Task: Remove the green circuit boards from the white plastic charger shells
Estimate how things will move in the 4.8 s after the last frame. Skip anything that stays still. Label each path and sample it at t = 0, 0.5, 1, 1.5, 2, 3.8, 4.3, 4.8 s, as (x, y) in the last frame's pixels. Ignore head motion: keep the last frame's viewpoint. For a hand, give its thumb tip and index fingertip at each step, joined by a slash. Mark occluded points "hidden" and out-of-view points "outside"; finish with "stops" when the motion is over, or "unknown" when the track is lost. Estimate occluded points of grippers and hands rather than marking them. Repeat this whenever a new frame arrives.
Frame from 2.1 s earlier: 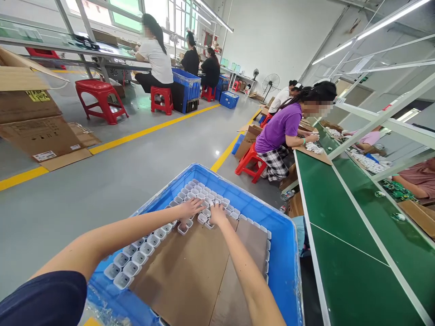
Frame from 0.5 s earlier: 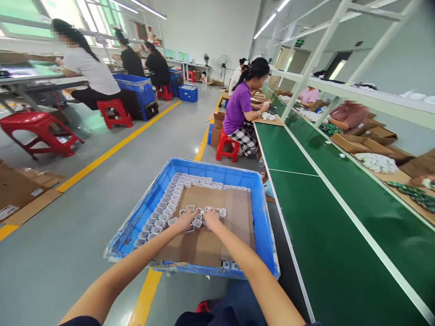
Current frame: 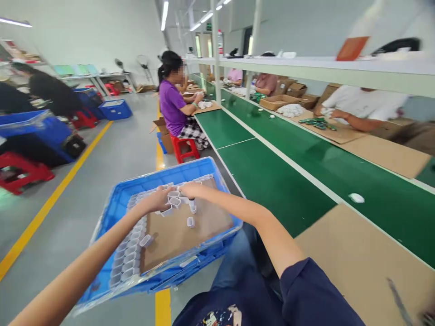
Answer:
bunch of white charger shells: (174, 198) (292, 179) (309, 188) stops
bunch of white charger shells: hidden hidden hidden hidden hidden (187, 242) (188, 236) (187, 231)
left hand: (171, 202)/(171, 194) (291, 181)/(292, 175) (303, 186)/(308, 179) (193, 200)/(192, 194) (167, 231)/(164, 225) (187, 240)/(188, 236) (187, 241)/(187, 235) (178, 241)/(178, 236)

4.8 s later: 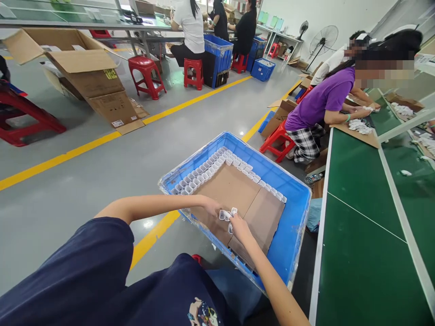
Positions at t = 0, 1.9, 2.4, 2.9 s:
bunch of white charger shells: (228, 217) hidden hidden outside
left hand: (219, 216)/(221, 212) (190, 209)/(206, 198) (198, 198)/(203, 192) unknown

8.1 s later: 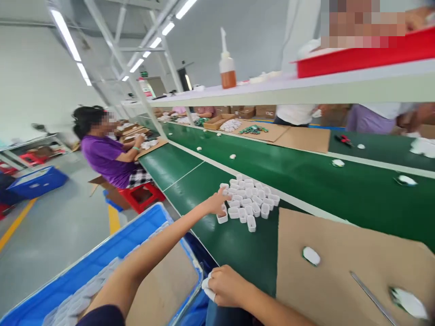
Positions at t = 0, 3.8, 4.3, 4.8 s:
bunch of white charger shells: hidden outside outside (139, 256)

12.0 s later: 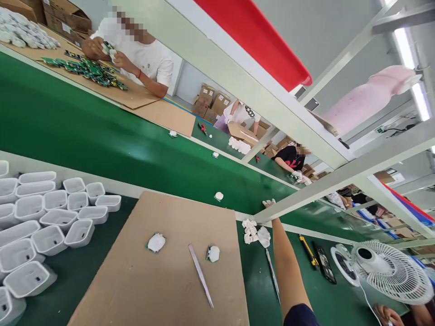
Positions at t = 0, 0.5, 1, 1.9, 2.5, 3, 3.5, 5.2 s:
green circuit board with white cap: hidden (278, 223) (232, 244) (227, 239) stops
green circuit board with white cap: (219, 196) (219, 196) (219, 196) (239, 209) (192, 251) hidden hidden (214, 241)
green circuit board with white cap: hidden outside outside outside outside outside (36, 177) outside

